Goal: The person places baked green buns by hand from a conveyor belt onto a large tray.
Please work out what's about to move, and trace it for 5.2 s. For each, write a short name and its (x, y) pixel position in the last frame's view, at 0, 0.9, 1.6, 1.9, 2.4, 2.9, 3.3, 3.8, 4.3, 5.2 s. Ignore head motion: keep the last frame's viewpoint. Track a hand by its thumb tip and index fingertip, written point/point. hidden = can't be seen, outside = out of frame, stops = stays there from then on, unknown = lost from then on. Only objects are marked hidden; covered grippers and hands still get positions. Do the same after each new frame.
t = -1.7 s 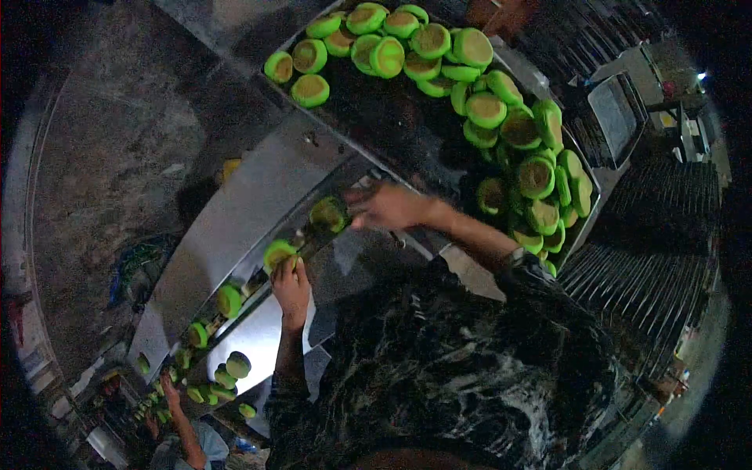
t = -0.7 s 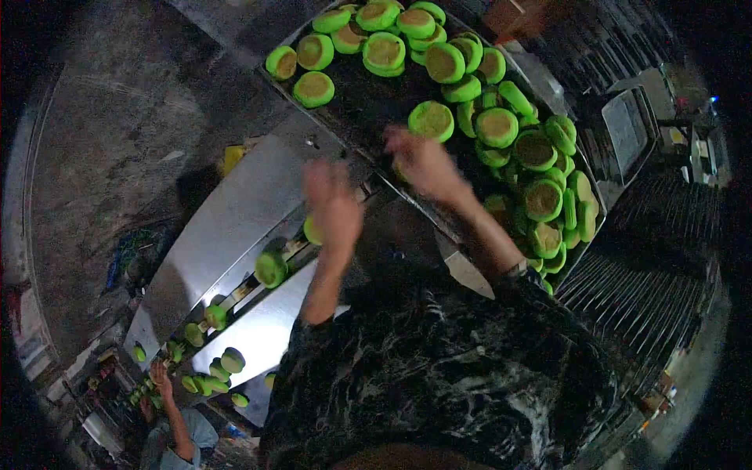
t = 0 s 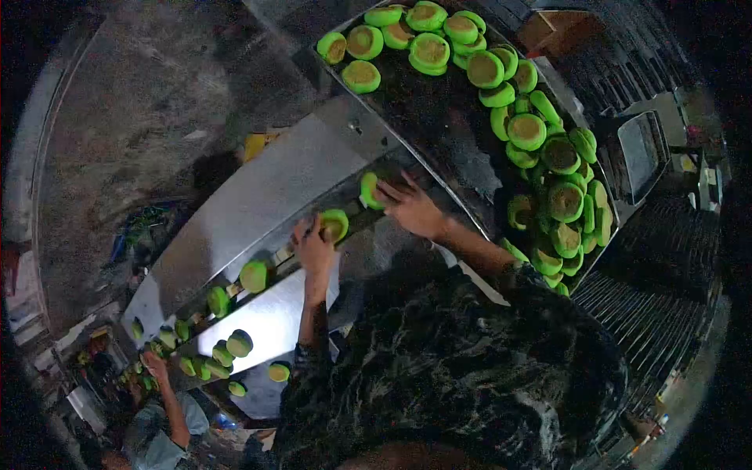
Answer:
green bun: (333, 224) (223, 299) hidden hidden hidden hidden hidden hidden hidden hidden
green bun: (372, 190) (252, 275) (252, 275) hidden hidden hidden hidden hidden hidden hidden
green bun: (361, 76) (336, 219) (250, 268) (250, 268) hidden hidden hidden hidden hidden hidden
green bun: (429, 49) (387, 175) (301, 238) (301, 238) hidden hidden hidden hidden hidden hidden
green bun: (429, 66) (429, 66) (398, 138) (339, 220) (219, 296) (219, 296) hidden hidden hidden hidden
green bun: (485, 69) (485, 69) (461, 133) (398, 181) (261, 270) (261, 270) hidden hidden hidden hidden
green bun: (364, 42) (364, 42) (364, 42) (364, 42) (384, 47) (332, 213) (226, 291) (226, 291) hidden hidden
green bun: hidden hidden hidden (426, 15) (424, 30) (388, 185) (271, 258) (271, 258) (271, 258) hidden
green bun: hidden hidden hidden hidden hidden (407, 105) (428, 96) (331, 215) (282, 261) (282, 261)
green bun: hidden hidden hidden hidden hidden (491, 103) (498, 104) (412, 184) (412, 184) hidden
green bun: hidden hidden hidden hidden hidden (419, 71) (419, 71) (419, 71) (432, 80) (278, 261)
green bun: hidden hidden hidden hidden hidden hidden hidden (496, 124) (490, 124) (327, 221)
left hand: (328, 226)/(316, 214) (326, 215)/(318, 207) (388, 132)/(375, 121) (334, 209)/(321, 202) (389, 65)/(376, 39) (355, 232)/(339, 213) (431, 102)/(418, 78) (339, 194)/(325, 180) (425, 91)/(417, 84) (457, 98)/(460, 81)
right hand: (391, 204)/(382, 190) (407, 189)/(396, 176) (456, 141)/(462, 112) (395, 197)/(392, 181) (431, 47)/(417, 21) (391, 195)/(389, 181) (494, 114)/(493, 95) (397, 216)/(393, 189) (485, 143)/(488, 112) (478, 91)/(481, 68)

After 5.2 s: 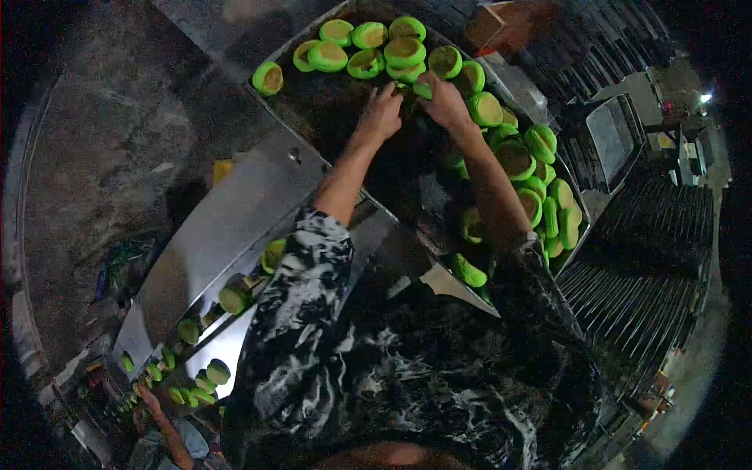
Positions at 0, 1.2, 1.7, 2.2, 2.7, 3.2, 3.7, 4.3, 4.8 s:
green bun: (397, 92) (209, 327) hidden hidden hidden hidden hidden hidden hidden
green bun: (424, 88) (255, 282) (255, 282) hidden hidden hidden hidden hidden hidden
green bun: hidden (410, 204) (308, 239) (308, 239) (308, 239) hidden hidden hidden hidden
green bun: hidden (377, 156) (377, 156) (315, 155) (250, 304) (250, 304) hidden hidden hidden
green bun: hidden hidden (498, 172) (479, 168) (305, 249) (305, 249) (305, 249) hidden hidden
green bun: hidden hidden hidden hidden hidden (390, 260) (341, 236) (274, 271) (274, 271)
green bun: hidden hidden hidden hidden (517, 221) (420, 216) (307, 220) stops
green bun: hidden hidden hidden hidden hidden hidden hidden (275, 258) (266, 285)
left hand: (396, 113)/(398, 95) (342, 201)/(347, 198) (306, 185)/(291, 168) (323, 142)/(308, 126) (372, 247)/(348, 231) (305, 264)/(303, 260) (357, 246)/(330, 228) (265, 225)/(271, 224) (289, 281)/(269, 267)
right hand: (417, 104)/(419, 78) (420, 210)/(418, 179) (404, 222)/(401, 211) (493, 183)/(490, 150) (406, 231)/(406, 216) (415, 220)/(428, 197) (438, 183)/(450, 151) (362, 184)/(365, 161) (312, 229)/(310, 212)

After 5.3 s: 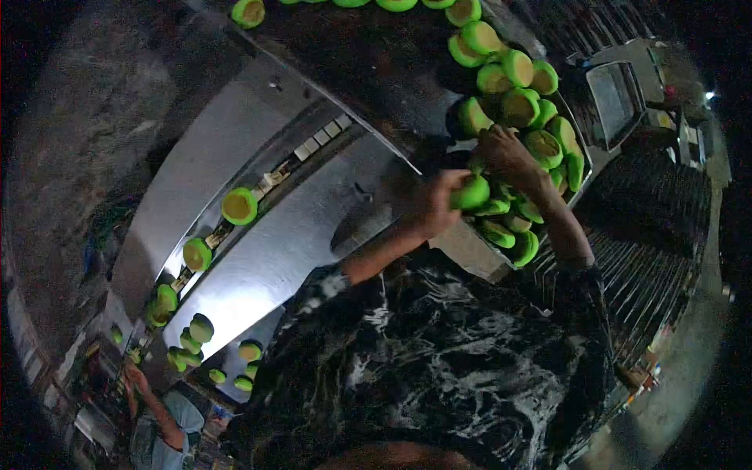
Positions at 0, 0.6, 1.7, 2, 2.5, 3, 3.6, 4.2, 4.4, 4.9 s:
green bun: (469, 192) (279, 163) hidden hidden hidden hidden hidden hidden hidden hidden
green bun: hidden hidden (510, 178) (420, 152) (245, 206) (245, 206) hidden hidden hidden hidden
green bun: hidden hidden (527, 97) (456, 120) (311, 147) (311, 147) hidden hidden hidden hidden
green bun: hidden hidden hidden hidden hidden (360, 36) (200, 240) (200, 240) hidden hidden
green bun: hidden hidden hidden hidden hidden (464, 63) (142, 267) (142, 267) (142, 267) hidden
green bun: hidden hidden hidden hidden hidden (371, 89) (371, 89) (250, 190) (219, 217) (219, 217)
green bun: hidden hidden hidden hidden hidden hidden (396, 97) (308, 131) (269, 154) (269, 154)
green bun: hidden hidden hidden hidden hidden hidden (347, 9) (347, 9) (347, 9) (297, 152)
green bun: hidden hidden hidden hidden hidden hidden (403, 60) (403, 60) (410, 57) (340, 167)
left hand: (446, 196)/(440, 171) (434, 112)/(404, 82) (475, 192)/(474, 167) (419, 171)/(399, 148) (389, 103)/(361, 82) (368, 58)/(330, 35) (338, 95)/(304, 67) (296, 177)/(258, 161) (341, 39)/(307, 18) (291, 145)/(275, 139)
right hand: (487, 165)/(471, 142) (459, 149)/(454, 130) (520, 101)/(536, 85) (451, 134)/(457, 100) (482, 116)/(496, 99) (464, 96)/(468, 66) (383, 118)/(385, 80) (316, 159)/(307, 132) (378, 84)/(393, 60) (344, 158)/(341, 129)

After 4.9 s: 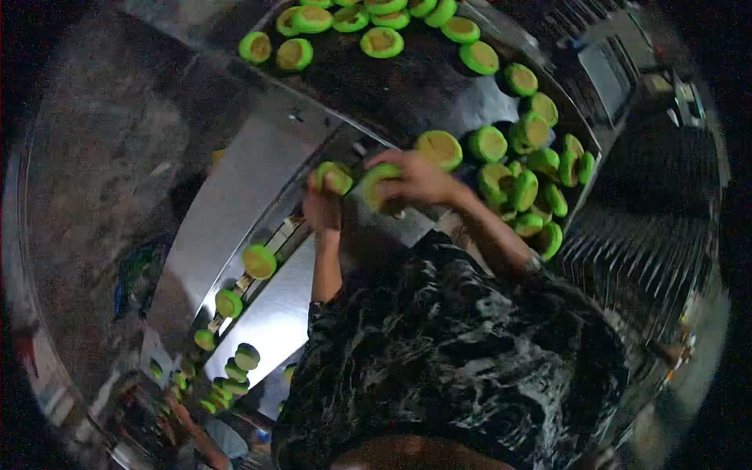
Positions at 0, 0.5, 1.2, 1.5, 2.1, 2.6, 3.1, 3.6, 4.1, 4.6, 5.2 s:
green bun: (333, 179) (275, 251) hidden hidden hidden hidden hidden hidden hidden hidden hidden
green bun: (383, 187) (336, 177) (336, 177) hidden hidden hidden hidden hidden hidden hidden hidden
green bun: (438, 152) (446, 152) (319, 183) hidden hidden hidden hidden hidden hidden hidden hidden
green bun: hidden (540, 119) (381, 158) (338, 187) (338, 187) hidden hidden hidden hidden hidden hidden
green bun: (294, 54) (294, 54) (294, 54) (332, 41) (318, 195) (259, 264) (259, 264) hidden hidden hidden hidden
green bun: (382, 42) (382, 42) (382, 42) (398, 38) (370, 144) (301, 213) (301, 213) hidden hidden hidden hidden
green bun: hidden hidden hidden hidden (419, 122) (427, 125) (318, 203) (257, 263) (257, 263) hidden hidden
green bun: hidden hidden hidden hidden (449, 65) (446, 62) (361, 155) (296, 220) (296, 220) hidden hidden
green bun: hidden hidden hidden hidden hidden (428, 76) (428, 76) (426, 78) (300, 186) (244, 240) hidden
green bun: hidden hidden hidden hidden hidden (459, 105) (459, 105) (455, 100) (350, 150) (285, 207) hidden
green bun: hidden hidden hidden hidden hidden hidden hidden hidden hidden (402, 61) (286, 239)
green bun: hidden hidden hidden hidden hidden hidden hidden hidden hidden (377, 43) (347, 163)
left hand: (326, 173)/(309, 168) (449, 155)/(422, 125) (334, 161)/(318, 154) (344, 45)/(328, 29) (304, 199)/(293, 198) (419, 127)/(399, 108) (336, 209)/(316, 193) (425, 92)/(421, 72) (313, 174)/(299, 166) (395, 81)/(374, 68) (413, 168)/(400, 149)
right hand: (383, 179)/(375, 153) (519, 118)/(539, 106) (382, 155)/(378, 133) (387, 36)/(386, 22) (374, 158)/(364, 149) (441, 68)/(452, 56) (375, 168)/(361, 151) (458, 119)/(459, 85) (362, 150)/(349, 129) (380, 46)/(378, 25) (446, 178)/(437, 161)

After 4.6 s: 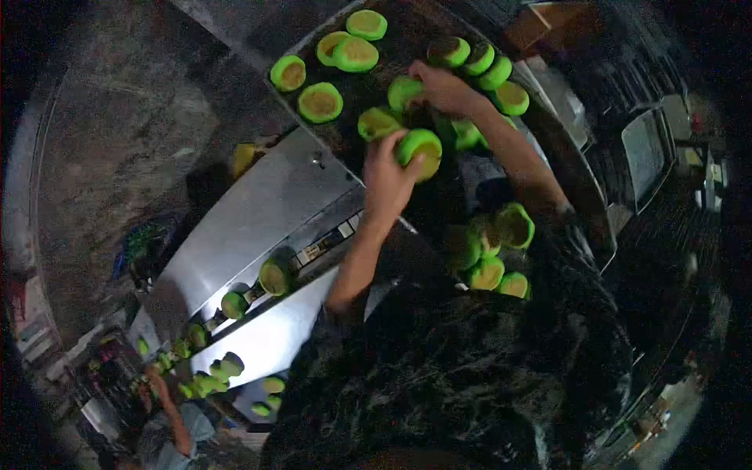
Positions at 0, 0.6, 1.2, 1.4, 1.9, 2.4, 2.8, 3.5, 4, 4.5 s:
green bun: (418, 154) (273, 308) (273, 308) hidden hidden hidden hidden hidden hidden hidden
green bun: (407, 94) (343, 245) (343, 245) hidden hidden hidden hidden hidden hidden hidden
green bun: hidden hidden (321, 299) (234, 367) (234, 367) hidden hidden hidden hidden hidden
green bun: hidden hidden (452, 228) (345, 227) (272, 282) hidden hidden hidden hidden hidden
green bun: hidden hidden hidden hidden hidden (266, 292) (225, 328) hidden hidden hidden
green bun: hidden hidden hidden hidden hidden (316, 251) (269, 287) hidden hidden hidden
green bun: hidden hidden hidden hidden hidden (366, 158) (376, 142) (247, 312) hidden hidden
green bun: hidden hidden hidden hidden hidden (406, 185) (400, 181) (287, 270) hidden hidden
green bun: hidden hidden hidden hidden hidden hidden hidden (386, 134) (283, 286) (231, 327)
green bun: hidden hidden hidden hidden hidden hidden hidden (478, 182) (341, 239) (262, 296)
green bun: hidden hidden hidden hidden hidden hidden hidden hidden (432, 196) (426, 213)
left hand: (413, 155)/(394, 133) (410, 259)/(401, 236) (331, 266)/(318, 254) (304, 260)/(294, 249) (404, 169)/(389, 133) (266, 274)/(250, 268) (380, 151)/(360, 131) (400, 126)/(395, 91) (332, 240)/(312, 220) (343, 132)/(331, 107)
right hand: (410, 97)/(413, 69) (442, 272)/(438, 253) (454, 238)/(463, 218) (357, 246)/(344, 227) (440, 218)/(431, 198) (328, 253)/(323, 230) (422, 189)/(397, 166) (451, 152)/(482, 136) (372, 250)/(356, 234) (425, 224)/(438, 186)

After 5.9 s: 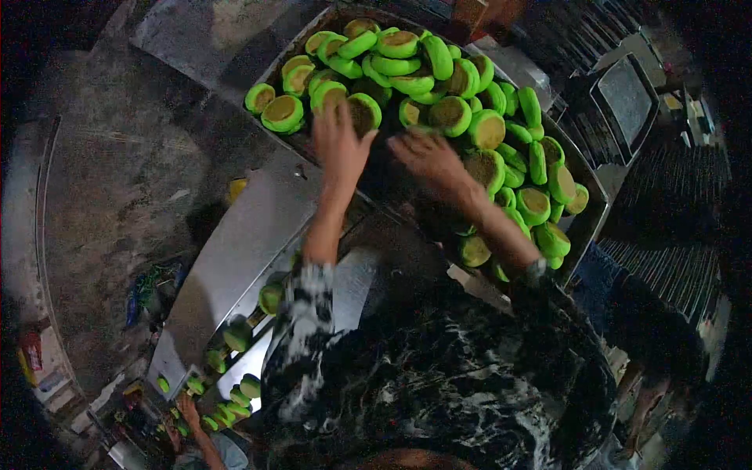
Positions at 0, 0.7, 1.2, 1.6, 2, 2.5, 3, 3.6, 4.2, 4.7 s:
green bun: hidden (330, 222) (292, 284) (292, 284) hidden hidden hidden hidden hidden hidden
green bun: hidden (446, 225) (449, 219) (318, 252) (233, 349) hidden hidden hidden hidden hidden
green bun: hidden hidden (491, 194) (360, 216) (273, 301) (273, 301) hidden hidden hidden hidden
green bun: hidden (333, 101) (333, 101) (333, 101) (348, 93) (309, 260) (257, 313) hidden hidden hidden
green bun: hidden hidden hidden hidden (457, 109) (357, 202) (303, 252) hidden hidden hidden
green bun: hidden (377, 92) (377, 92) (377, 92) (377, 92) (377, 92) (386, 98) (289, 289) hidden hidden
green bun: hidden hidden hidden (427, 112) (427, 112) (427, 112) (421, 119) (358, 235) (358, 235) hidden
green bun: hidden hidden hidden hidden hidden hidden hidden hidden (335, 220) (297, 268)
green bun: hidden hidden hidden hidden hidden (451, 163) (451, 163) (451, 163) (451, 163) (460, 222)
left hand: (366, 135)/(342, 107) (314, 267)/(295, 254) (436, 234)/(426, 207) (310, 260)/(290, 258) (357, 102)/(335, 82) (310, 251)/(291, 240) (384, 113)/(374, 98) (375, 154)/(352, 133) (314, 257)/(302, 245) (448, 228)/(438, 199)
right hand: (416, 179)/(394, 151) (336, 250)/(324, 229) (483, 213)/(479, 192) (360, 230)/(349, 211) (460, 122)/(444, 106) (359, 228)/(357, 215) (422, 136)/(422, 112) (402, 207)/(384, 192) (353, 228)/(338, 217) (490, 210)/(486, 186)

